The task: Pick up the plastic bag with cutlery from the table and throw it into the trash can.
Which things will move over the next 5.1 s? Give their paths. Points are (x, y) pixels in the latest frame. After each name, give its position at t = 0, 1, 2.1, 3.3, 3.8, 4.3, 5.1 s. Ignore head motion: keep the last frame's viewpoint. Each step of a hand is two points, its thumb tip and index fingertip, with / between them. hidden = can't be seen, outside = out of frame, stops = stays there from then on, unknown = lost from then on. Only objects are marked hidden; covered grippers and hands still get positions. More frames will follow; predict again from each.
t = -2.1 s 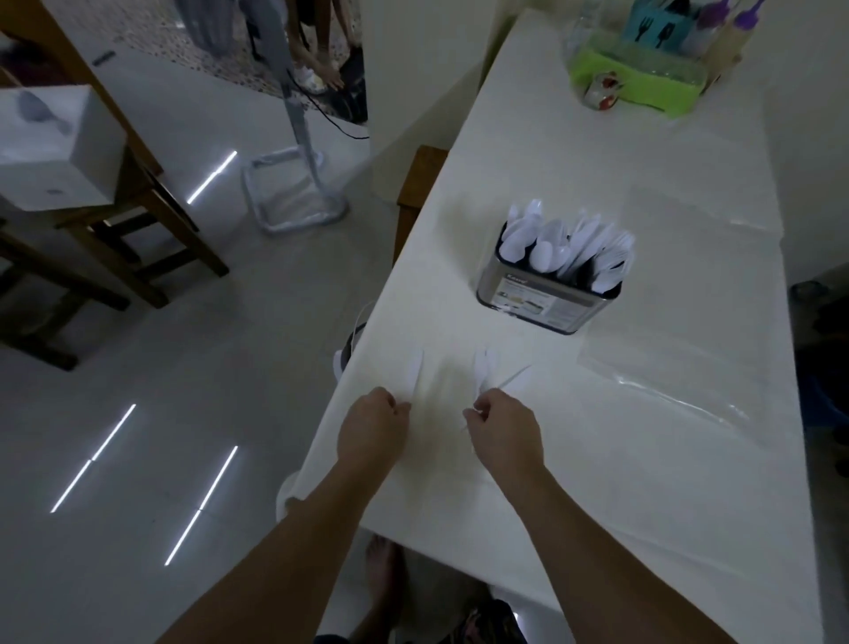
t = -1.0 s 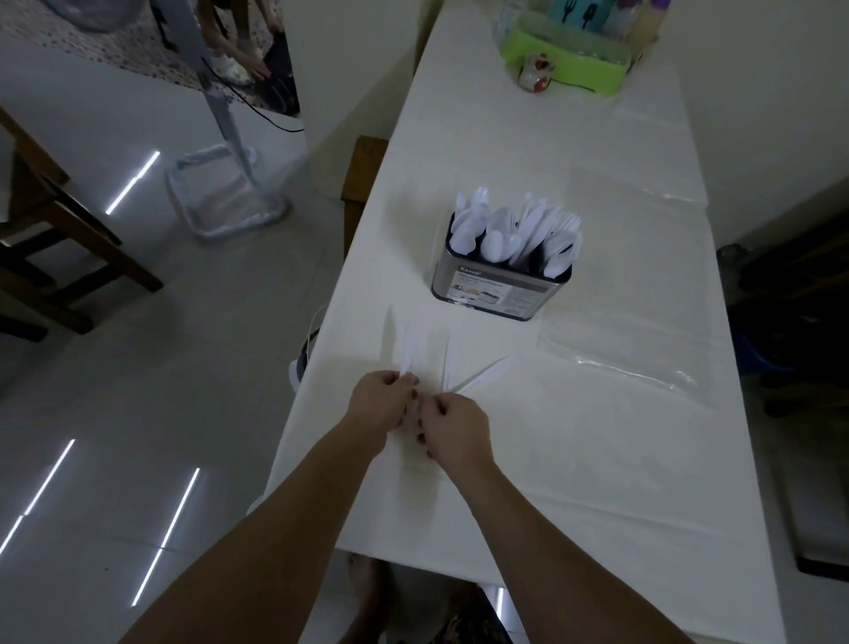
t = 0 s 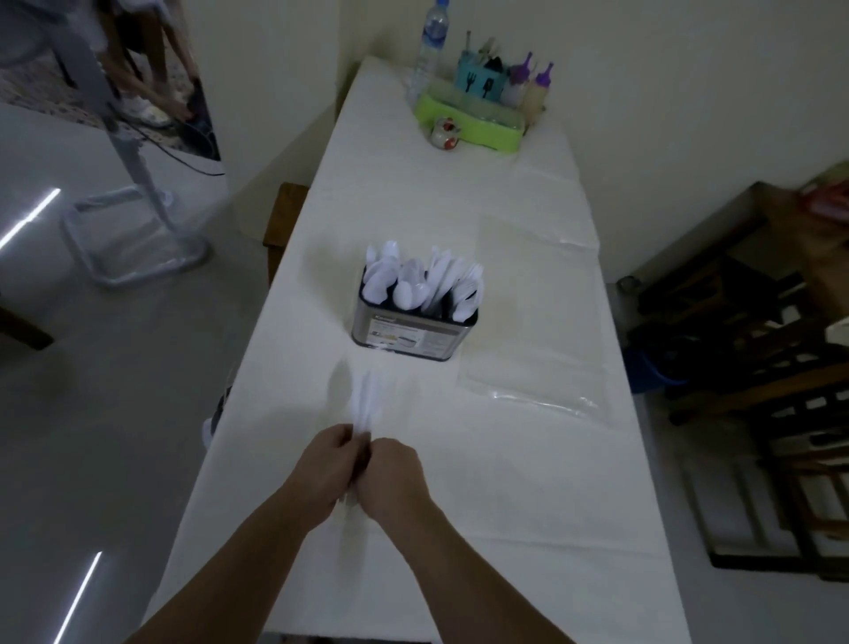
bunch of white plastic knives: (363, 418) (418, 431) (501, 249) (442, 282) (440, 280) hidden hidden
left hand: (363, 435)/(367, 458) (420, 431)/(429, 455) (417, 356)/(413, 326) (416, 365)/(407, 313) (412, 367)/(407, 319) (433, 395)/(431, 366) (463, 377)/(486, 343)
right hand: (361, 461)/(362, 466) (424, 401)/(432, 402) (522, 220)/(522, 224) (446, 285)/(443, 279) (439, 292)/(450, 275) (519, 308)/(526, 295) (627, 416)/(605, 383)

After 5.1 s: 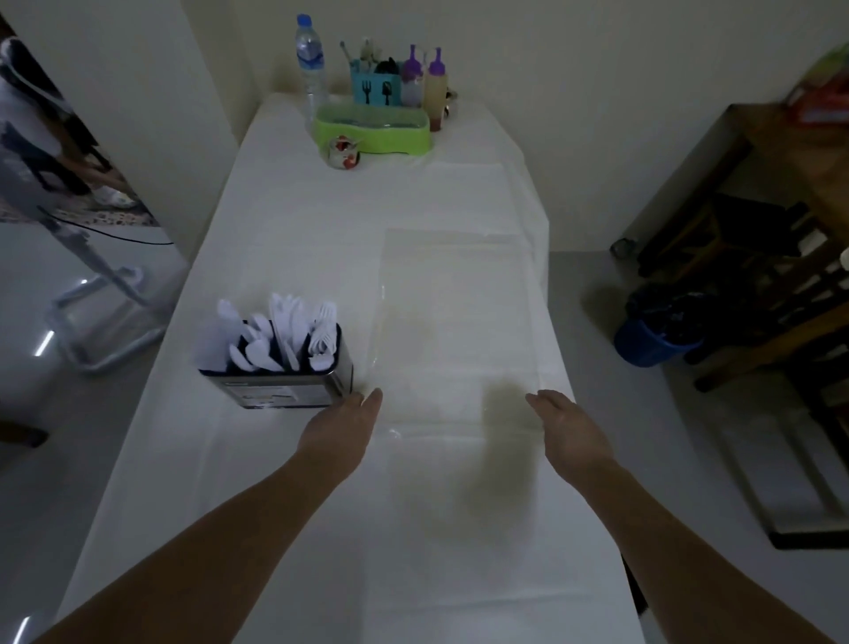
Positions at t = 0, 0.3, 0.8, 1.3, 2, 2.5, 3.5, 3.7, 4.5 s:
clear plastic zip bag: (455, 328) (455, 328) (451, 330) (449, 379) (465, 423) (484, 423) (466, 409) (467, 416) (595, 458)
left hand: (352, 423)/(376, 379) (341, 457)/(367, 405) (374, 410)/(376, 411) (359, 456)/(366, 444) (350, 472)/(345, 416) (381, 426)/(382, 440) (380, 406)/(356, 412) (375, 418)/(359, 420) (495, 405)/(495, 410)
right hand: (556, 429)/(530, 393) (561, 428)/(528, 400) (570, 432)/(532, 402) (564, 474)/(564, 429) (546, 495)/(533, 511) (573, 478)/(557, 493) (549, 434)/(560, 439) (550, 440)/(559, 447) (696, 528)/(701, 543)

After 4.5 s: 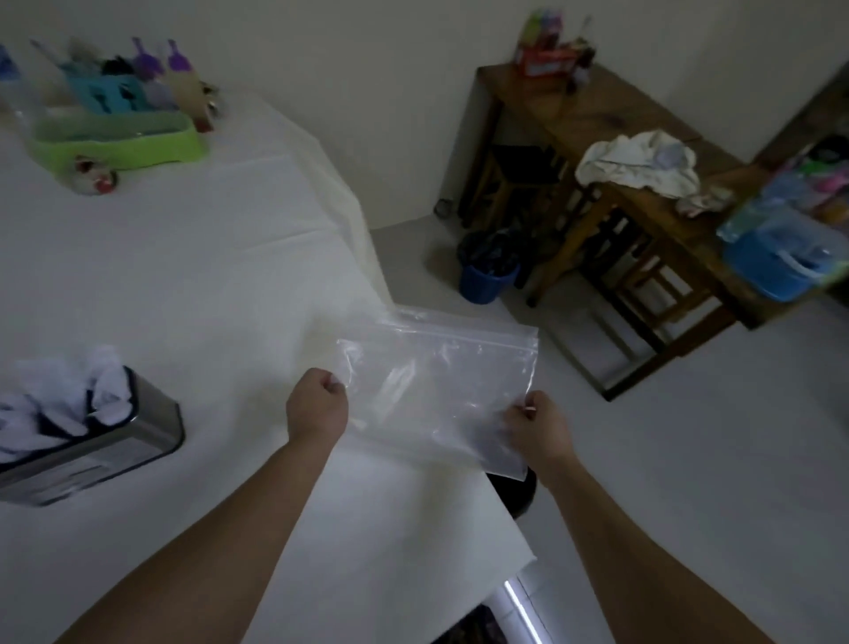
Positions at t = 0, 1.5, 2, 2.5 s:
clear plastic zip bag: (432, 392) (529, 451) (507, 467) (505, 467)
left hand: (331, 382)/(334, 387) (518, 470)/(511, 453) (511, 493)/(504, 497) (506, 483)/(504, 488)
right hand: (510, 412)/(516, 420) (565, 468)/(560, 469) (537, 491)/(537, 487) (527, 486)/(523, 489)

